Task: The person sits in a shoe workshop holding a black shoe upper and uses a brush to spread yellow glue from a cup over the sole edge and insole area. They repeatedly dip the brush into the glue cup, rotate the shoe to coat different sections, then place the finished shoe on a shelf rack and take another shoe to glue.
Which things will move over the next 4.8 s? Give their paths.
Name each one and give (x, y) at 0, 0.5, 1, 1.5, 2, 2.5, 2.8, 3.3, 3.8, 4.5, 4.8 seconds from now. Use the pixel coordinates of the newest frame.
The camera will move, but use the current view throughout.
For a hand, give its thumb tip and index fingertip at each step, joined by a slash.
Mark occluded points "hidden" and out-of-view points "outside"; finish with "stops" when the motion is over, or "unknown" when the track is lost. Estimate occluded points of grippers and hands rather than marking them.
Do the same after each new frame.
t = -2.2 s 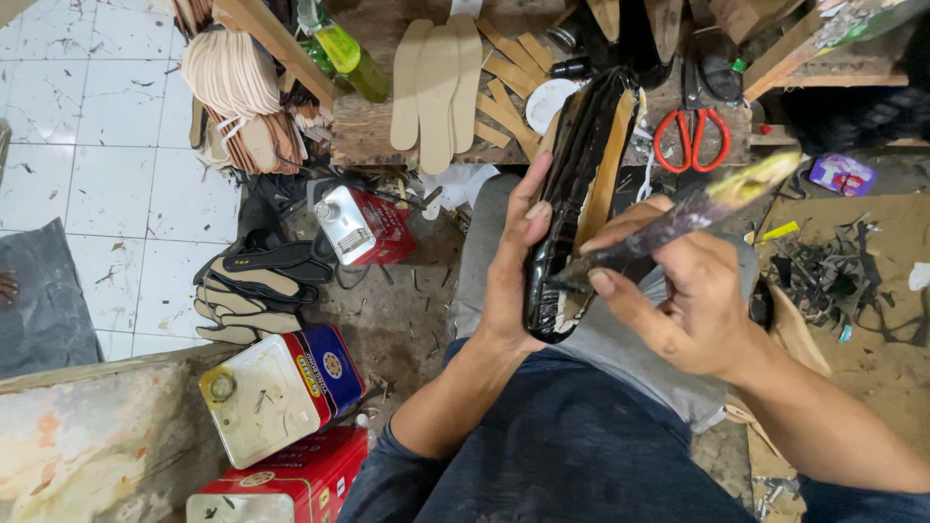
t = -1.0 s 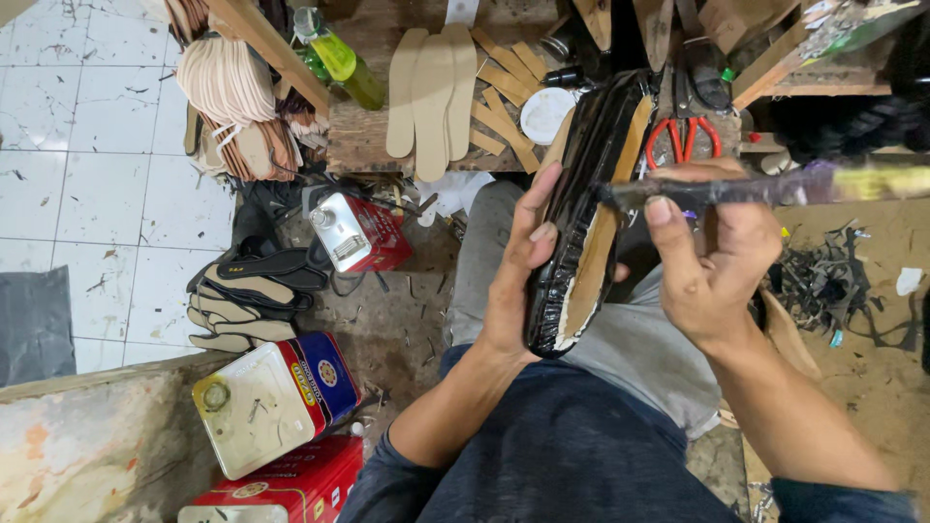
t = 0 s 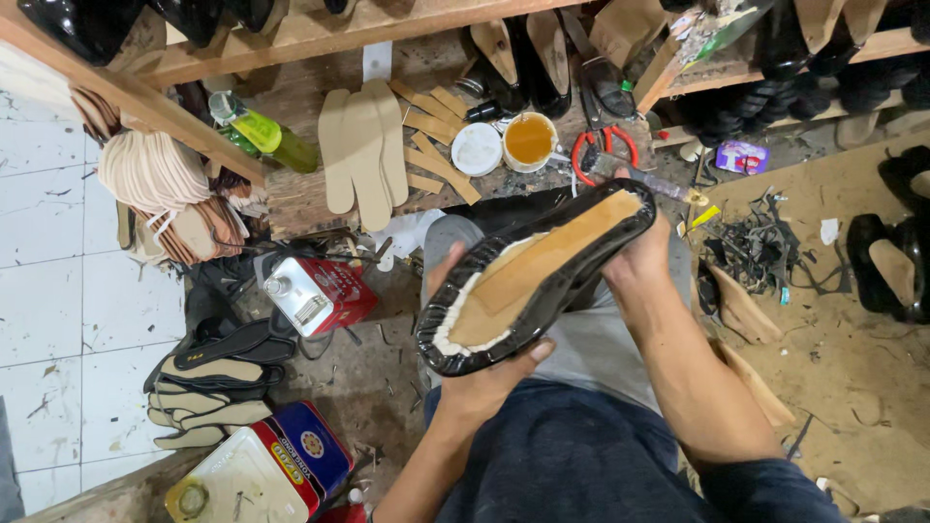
black glossy shoe: (535, 276) (446, 297) (452, 312) (507, 260) (531, 233) (535, 242) (528, 243) (528, 247) (529, 248) stops
glue brush with yellow-tipped handle: (645, 180) (601, 102) (566, 114) (656, 128) (684, 268) (700, 240) (696, 290) (681, 365) (667, 375) (666, 364) (657, 377)
left hand: (549, 350)/(464, 251) (466, 328)/(391, 289) (484, 339)/(411, 299) (549, 306)/(473, 260) (554, 282)/(494, 259) (556, 297)/(503, 269) (554, 296)/(496, 263) (559, 298)/(496, 260) (560, 304)/(498, 257) (559, 302)/(501, 253) (558, 303)/(499, 249)
right hand: (629, 175)/(617, 178) (572, 118)/(578, 109) (555, 139)/(571, 133) (605, 162)/(602, 147) (588, 262)/(596, 235) (592, 256)/(592, 229) (580, 284)/(583, 263) (583, 312)/(570, 295) (575, 321)/(561, 300) (581, 322)/(565, 300) (570, 318)/(558, 304)

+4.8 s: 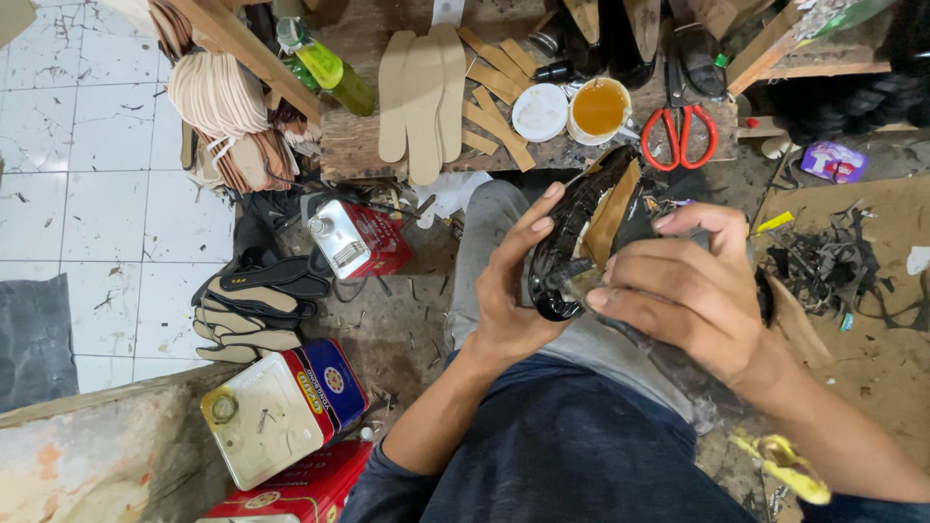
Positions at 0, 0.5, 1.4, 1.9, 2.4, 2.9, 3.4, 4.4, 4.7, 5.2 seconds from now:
black glossy shoe: (583, 232) (588, 244) (574, 255) (570, 263) (574, 306) (567, 305) (559, 310) (502, 318) (528, 310) (562, 282)
glue brush with yellow-tipped handle: (695, 382) (677, 377) (669, 379) (675, 377) (676, 355) (698, 336) (711, 310) (632, 85) (646, 99) (704, 242)
left hand: (599, 288)/(548, 222) (604, 306)/(553, 218) (597, 325)/(552, 215) (596, 331)/(559, 210) (560, 317)/(547, 220) (544, 306)/(550, 228) (510, 298)/(534, 225) (441, 266)/(495, 249) (465, 257)/(503, 234) (520, 268)/(523, 201)
right hand: (610, 305)/(601, 288) (616, 309)/(597, 288) (611, 314)/(593, 293) (613, 307)/(598, 287) (619, 278)/(604, 264) (621, 296)/(609, 247) (629, 271)/(622, 248) (617, 110)/(635, 108) (630, 124)/(654, 115) (608, 215)/(620, 188)

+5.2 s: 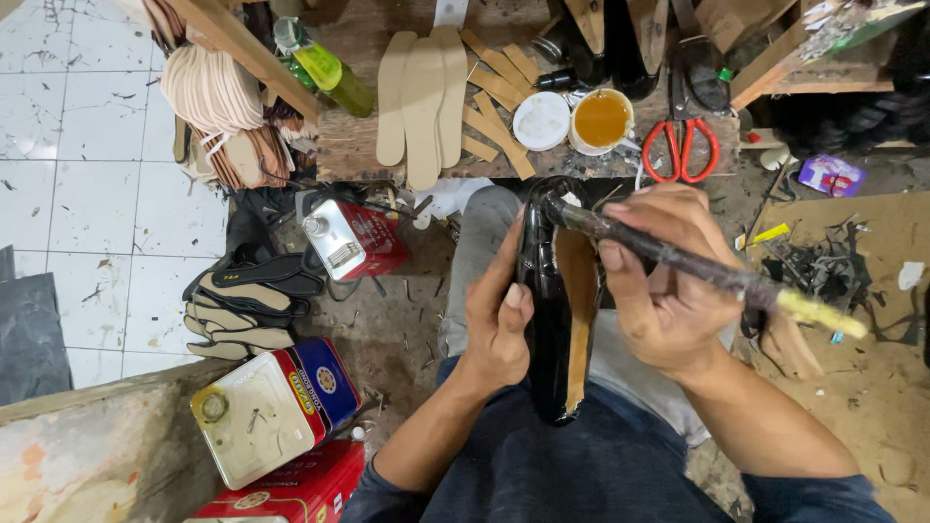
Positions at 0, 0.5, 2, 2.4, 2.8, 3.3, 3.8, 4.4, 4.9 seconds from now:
black glossy shoe: (559, 298) (558, 305) (549, 317) (542, 317) (542, 319) (500, 327) (495, 295) (531, 274) (537, 277)
glue brush with yellow-tipped handle: (705, 267) (728, 286) (654, 376) (628, 397) (631, 392) (674, 85) (632, 107) (675, 282) (705, 290)
left hand: (517, 284)/(522, 213) (519, 299)/(525, 218) (497, 284)/(523, 219) (491, 271)/(519, 214) (482, 260)/(521, 212) (441, 318)/(498, 252) (445, 299)/(476, 246) (498, 287)/(500, 217) (509, 299)/(506, 218)
right hand: (608, 236)/(621, 208) (610, 245)/(626, 215) (592, 306)/(579, 294) (580, 323)/(568, 314) (578, 326)/(556, 304) (638, 102)/(645, 93) (625, 136)/(644, 132) (583, 262)/(594, 230) (603, 265)/(610, 238)

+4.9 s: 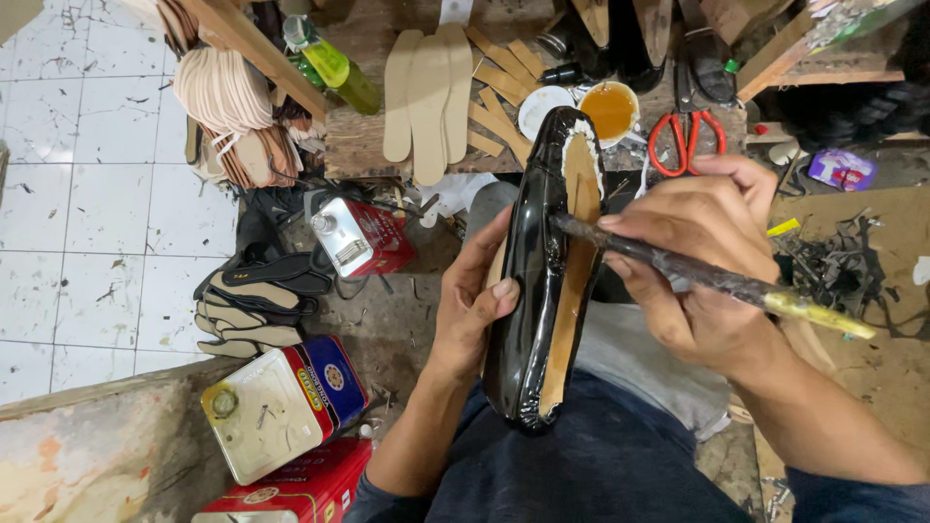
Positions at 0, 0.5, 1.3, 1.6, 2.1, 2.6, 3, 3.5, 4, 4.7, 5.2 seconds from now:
black glossy shoe: (543, 269) (541, 262) (528, 243) (529, 240) (521, 234) (524, 233) (528, 240) (529, 243) (575, 295) (513, 269) (482, 276)
glue brush with yellow-tipped handle: (712, 276) (686, 305) (664, 358) (664, 352) (655, 421) (670, 408) (675, 303) (669, 403) (698, 167) (713, 100) (625, 102)
left hand: (515, 289)/(512, 211) (509, 280)/(503, 207) (493, 264)/(486, 191) (496, 261)/(487, 187) (487, 253)/(478, 184) (489, 252)/(480, 186) (494, 257)/(488, 189) (489, 259)/(495, 189) (498, 291)/(562, 224) (514, 332)/(466, 247) (496, 317)/(445, 260)
right hand: (610, 253)/(616, 225) (599, 276)/(598, 255) (590, 329)/(585, 310) (588, 330)/(583, 308) (567, 364)/(563, 347) (574, 375)/(565, 355) (588, 334)/(580, 308) (597, 396)/(576, 372) (677, 207)/(652, 162) (658, 115)/(658, 107) (620, 129)/(632, 119)

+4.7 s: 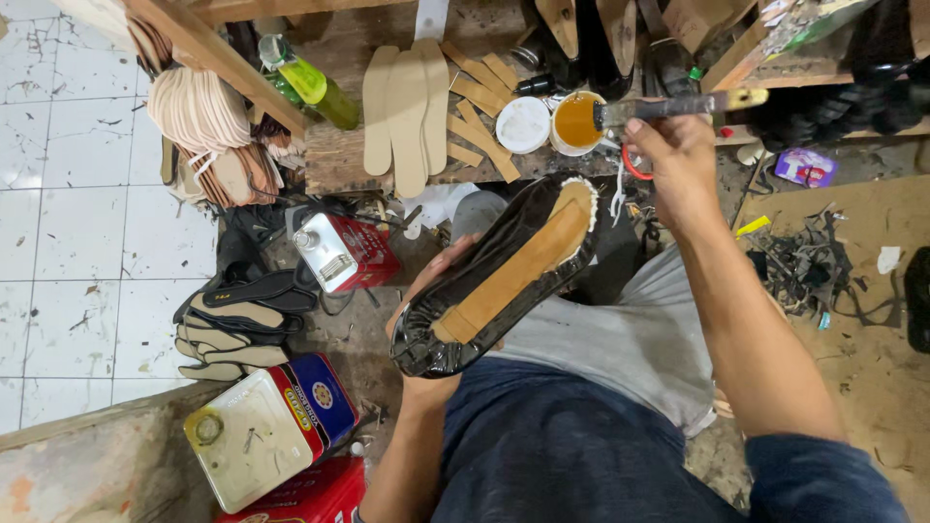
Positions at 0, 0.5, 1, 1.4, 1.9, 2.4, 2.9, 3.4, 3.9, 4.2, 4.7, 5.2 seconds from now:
black glossy shoe: (497, 276) (467, 284) (507, 249) (528, 220) (531, 222) (527, 223) (528, 226) (528, 227) (537, 236) (542, 244) (546, 248) (546, 250)
glue brush with yellow-tipped handle: (680, 106) (598, 110) (670, 100) (688, 271) (724, 227) (711, 228) (711, 270) (709, 283) (719, 335) (714, 324) (719, 344) (710, 397)
left hand: (501, 338)/(450, 257) (483, 325)/(430, 270) (514, 288)/(478, 238) (532, 268)/(505, 230) (531, 274)/(513, 244) (529, 272)/(515, 247) (540, 277)/(519, 243) (536, 275)/(518, 242) (543, 284)/(523, 245) (549, 290)/(527, 242) stops
right hand: (629, 122)/(629, 114) (595, 136)/(606, 126) (624, 129)/(633, 122) (605, 265)/(611, 238) (616, 249)/(614, 223) (614, 265)/(613, 238) (615, 304)/(614, 275) (605, 309)/(604, 274) (606, 335)/(598, 310) (611, 316)/(610, 294) (607, 336)/(599, 311) (588, 334)/(594, 308)

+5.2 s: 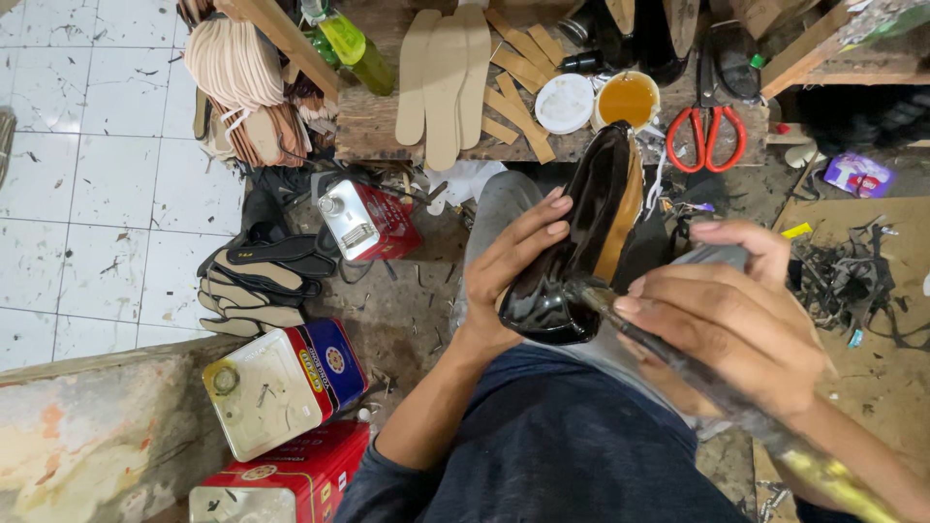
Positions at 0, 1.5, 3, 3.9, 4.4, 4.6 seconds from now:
black glossy shoe: (577, 237) (584, 262) (565, 281) (566, 278) (561, 282) (562, 286)
glue brush with yellow-tipped handle: (738, 404) (762, 351) (753, 379) (704, 322) (681, 332) (671, 329)
left hand: (578, 282)/(565, 224) (587, 307)/(582, 235) (592, 333)/(585, 234) (527, 281)/(537, 245) (528, 281)/(535, 235) (526, 270)/(537, 242)
right hand: (614, 327)/(624, 300) (655, 332)/(641, 299) (640, 323)/(631, 292) (599, 249)/(622, 230) (602, 256)/(605, 237) (596, 251)/(599, 229)

